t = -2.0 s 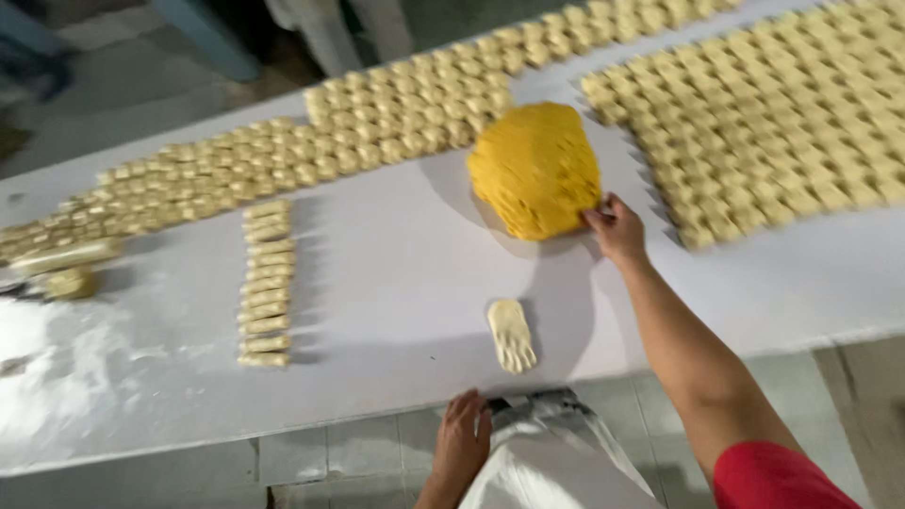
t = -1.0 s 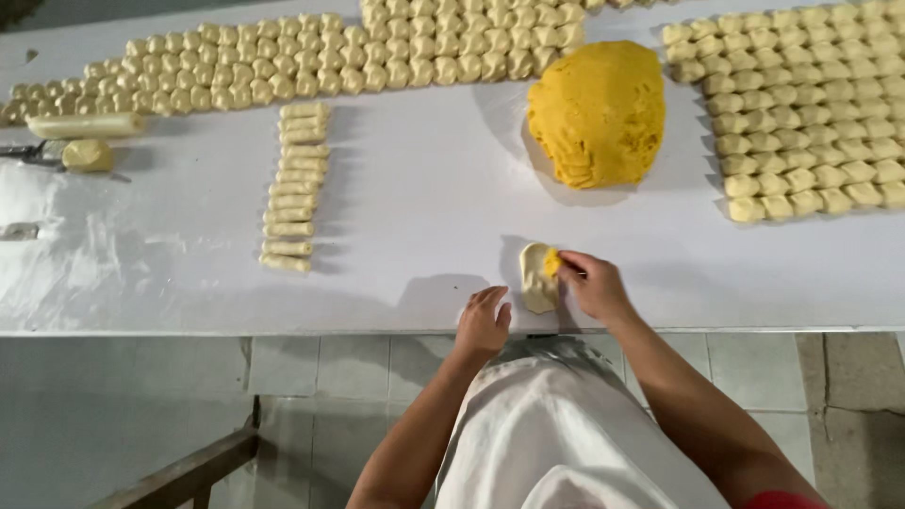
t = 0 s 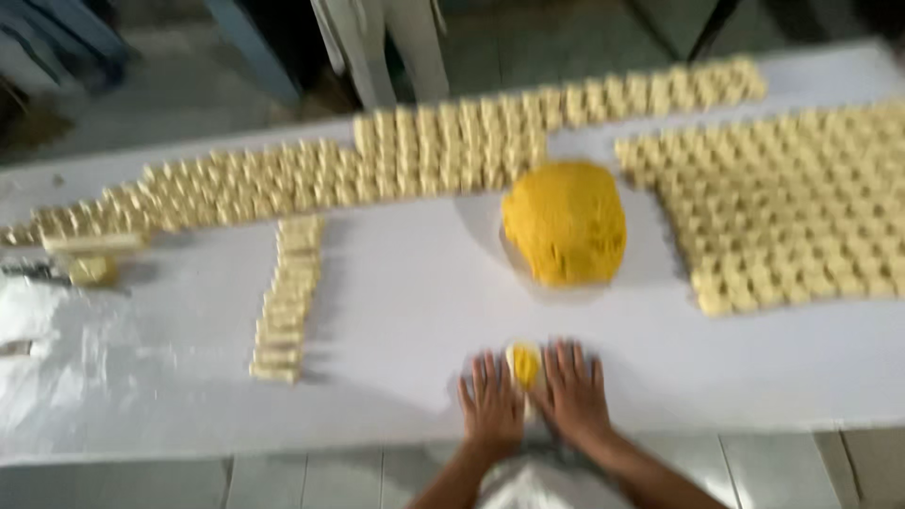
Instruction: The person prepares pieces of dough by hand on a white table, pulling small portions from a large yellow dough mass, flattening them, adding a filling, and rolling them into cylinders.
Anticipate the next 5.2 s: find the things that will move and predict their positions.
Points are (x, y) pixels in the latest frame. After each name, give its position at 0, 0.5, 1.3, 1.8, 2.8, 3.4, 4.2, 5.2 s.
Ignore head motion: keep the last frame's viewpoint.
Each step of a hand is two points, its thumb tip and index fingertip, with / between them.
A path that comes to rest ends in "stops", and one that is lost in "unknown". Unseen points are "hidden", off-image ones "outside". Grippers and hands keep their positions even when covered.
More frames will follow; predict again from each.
pale dough piece: (525, 379) (532, 368) (539, 400) (543, 395) (541, 402) (491, 348) (464, 381) (287, 377)
small lump of yellow filling: (525, 365) (531, 345) (540, 405) hidden hidden hidden hidden hidden
left hand: (520, 401)/(502, 360) (539, 391)/(528, 356) (533, 393)/(530, 371) (537, 395)/(536, 374) (533, 424)/(508, 377) (472, 473)/(442, 443) (448, 426)/(441, 408) (340, 403)/(315, 421)
right hand: (535, 388)/(549, 350) (542, 376)/(542, 350) (548, 383)/(543, 364) (555, 397)/(550, 373) (561, 416)/(552, 386) (463, 349)/(476, 303) (459, 397)/(462, 374) (644, 241)/(641, 235)

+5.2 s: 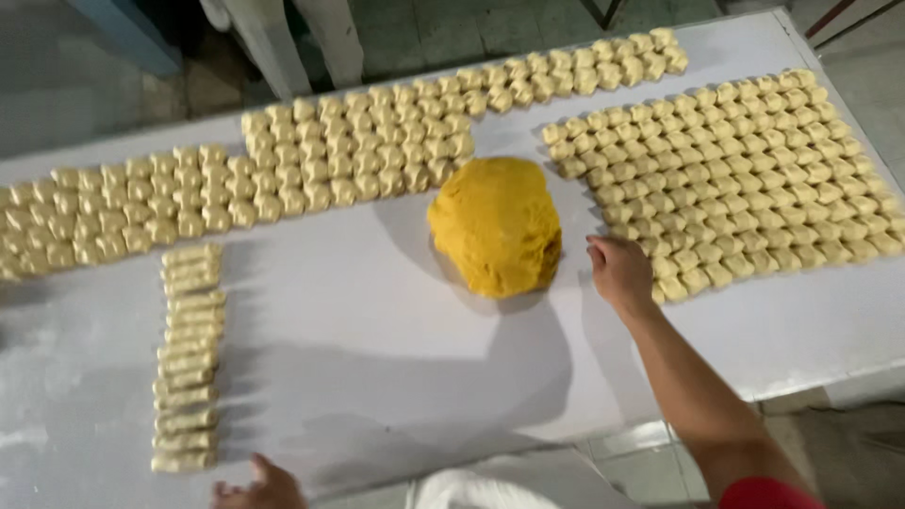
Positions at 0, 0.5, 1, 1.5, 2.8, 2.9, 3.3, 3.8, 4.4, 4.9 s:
pale dough piece: (571, 168) (588, 199) (490, 400) (475, 397) (488, 399) (488, 399) (494, 402) (490, 405) (486, 392) (489, 420)
small lump of yellow filling: hidden hidden hidden hidden (564, 263) (587, 274) (492, 373) (492, 393) (484, 381) (488, 405)
left hand: (264, 444)/(233, 473) (404, 419)/(381, 406) (484, 453)/(488, 418) (499, 457)/(485, 408) (471, 470)/(469, 448) (472, 465)/(469, 443) (473, 411)/(479, 376) (471, 413)/(477, 369) (489, 412)/(477, 372) (483, 392)/(477, 376)
right hand: (589, 251)/(586, 242) (582, 213)/(581, 212) (477, 385)/(494, 364) (431, 360)/(435, 317) (573, 260)/(573, 251) (584, 271)/(584, 263) (499, 378)/(500, 363) (500, 426)/(509, 404) (492, 412)/(495, 380) (495, 389)/(497, 376)

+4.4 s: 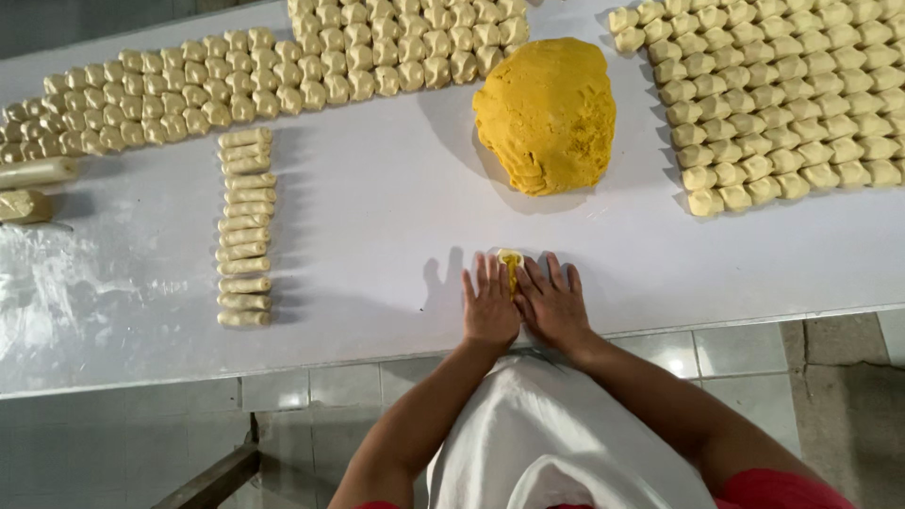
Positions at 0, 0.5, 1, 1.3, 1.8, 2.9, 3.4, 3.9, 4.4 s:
pale dough piece: (511, 277) (513, 300) (512, 291) (512, 297) (519, 312) (463, 256) (323, 312) (221, 332) (233, 319)
pale dough piece: (629, 40) (629, 40) (629, 40) (629, 40) (629, 40) (629, 40) (629, 40) (629, 40) (604, 45)
small lump of yellow filling: (511, 271) (514, 294) hidden hidden hidden hidden hidden hidden hidden
left hand: (516, 300)/(504, 264) (509, 281)/(504, 268) (515, 290)/(512, 267) (516, 306)/(513, 281) (524, 316)/(520, 292) (435, 353)/(418, 336) (362, 309)/(366, 298) (254, 310)/(249, 318) (435, 303)/(422, 292)
right hand: (518, 299)/(522, 270) (521, 278)/(524, 267) (529, 294)/(528, 271) (532, 306)/(529, 282) (536, 308)/(534, 284) (430, 255)/(442, 209) (367, 307)/(365, 279) (527, 251)/(527, 241) (610, 61)/(593, 38)

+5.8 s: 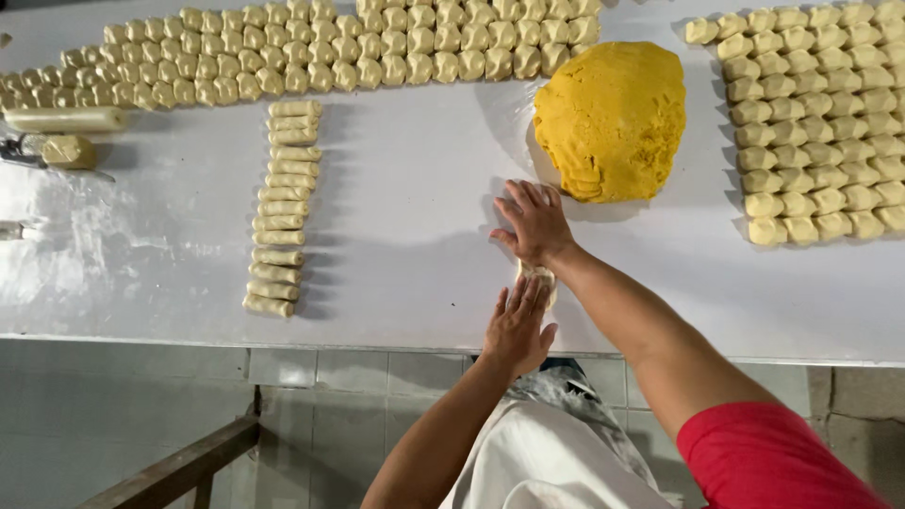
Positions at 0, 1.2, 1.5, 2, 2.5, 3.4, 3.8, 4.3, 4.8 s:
small lump of yellow filling: hidden (641, 161) (601, 217) (542, 250) (538, 255) (532, 275) (549, 285) hidden hidden
left hand: (551, 325)/(541, 282) (519, 331)/(512, 314) (513, 305)/(510, 286) (526, 279)/(533, 243) (531, 290)/(514, 252) (527, 259)/(516, 244) (542, 269)/(537, 244) (542, 286)/(535, 260) (539, 297)/(539, 264)
right hand: (493, 232)/(497, 199) (646, 160)/(657, 147) (611, 217)/(605, 208) (540, 287)/(541, 271) (550, 271)/(568, 238) (541, 258)/(546, 243) (554, 275)/(556, 247) (553, 284)/(551, 257) (559, 289)/(554, 269)

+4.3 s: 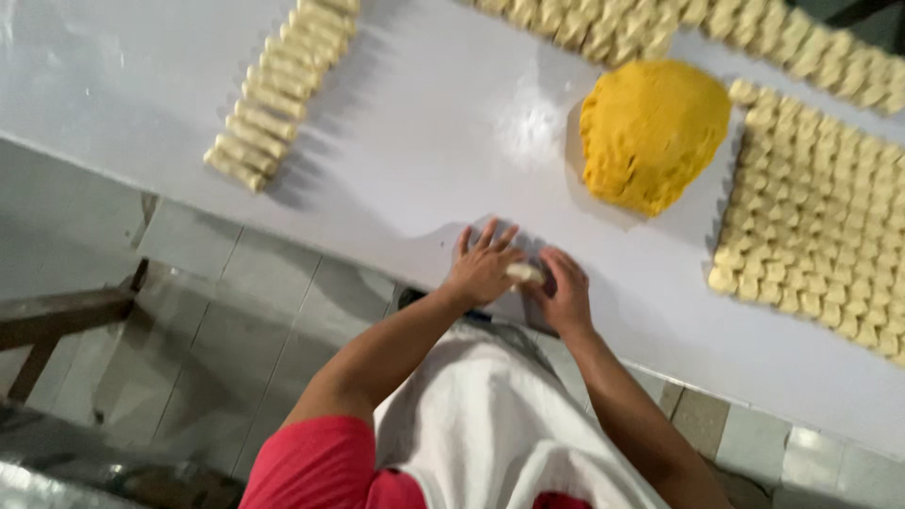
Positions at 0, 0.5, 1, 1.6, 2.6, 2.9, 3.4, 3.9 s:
pale dough piece: (525, 274) (527, 290) (520, 230) (525, 225) (239, 176) stops
pale dough piece: (742, 92) (742, 92) (742, 92) (742, 92) (742, 92) (742, 92) (722, 100) (680, 203)
left hand: (518, 290)/(520, 264) (509, 299)/(523, 269) (459, 312)/(445, 272) (432, 305)/(426, 283) (254, 166)/(240, 180) (270, 197)/(257, 208) (402, 297)/(388, 282) (457, 275)/(451, 266)
right hand: (527, 292)/(536, 267) (532, 299)/(536, 278) (492, 213)/(532, 177) (472, 191)/(509, 161) (472, 257)/(476, 238) (660, 255)/(664, 250) (713, 109)/(718, 89) (693, 204)/(693, 204)

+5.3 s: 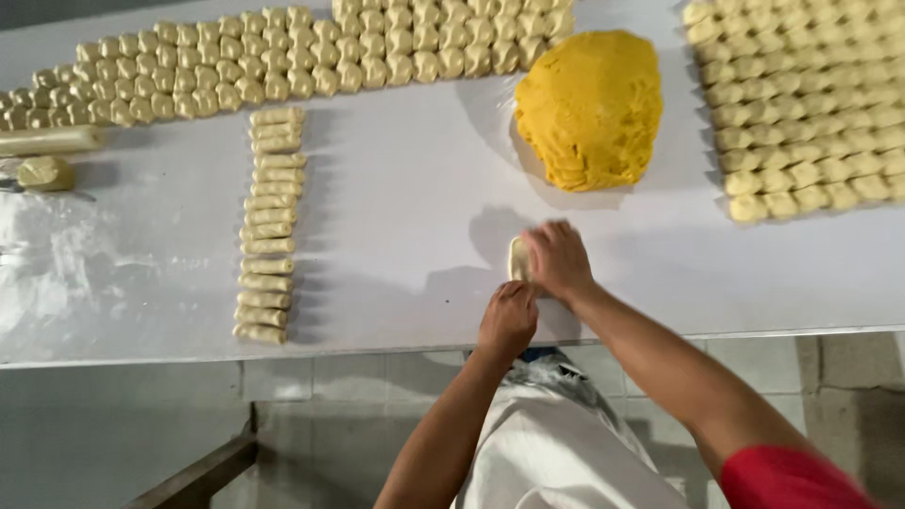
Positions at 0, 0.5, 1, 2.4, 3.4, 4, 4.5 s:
pale dough piece: (519, 263) (534, 271) (534, 271) (524, 269) (532, 275) (528, 283) (533, 288)
small lump of yellow filling: hidden hidden (610, 154) (523, 256) (531, 277) hidden hidden
left hand: (529, 299)/(533, 293) (533, 348)/(529, 321) (521, 324)/(512, 305) (519, 294)/(501, 257) (531, 266)/(523, 242) (527, 280)/(523, 252) (542, 305)/(531, 282)
right hand: (526, 253)/(521, 239) (567, 288)/(565, 276) (611, 155)/(622, 143) (529, 283)/(550, 247) (539, 267)/(545, 244) (539, 288)/(537, 263) (546, 299)/(543, 271)

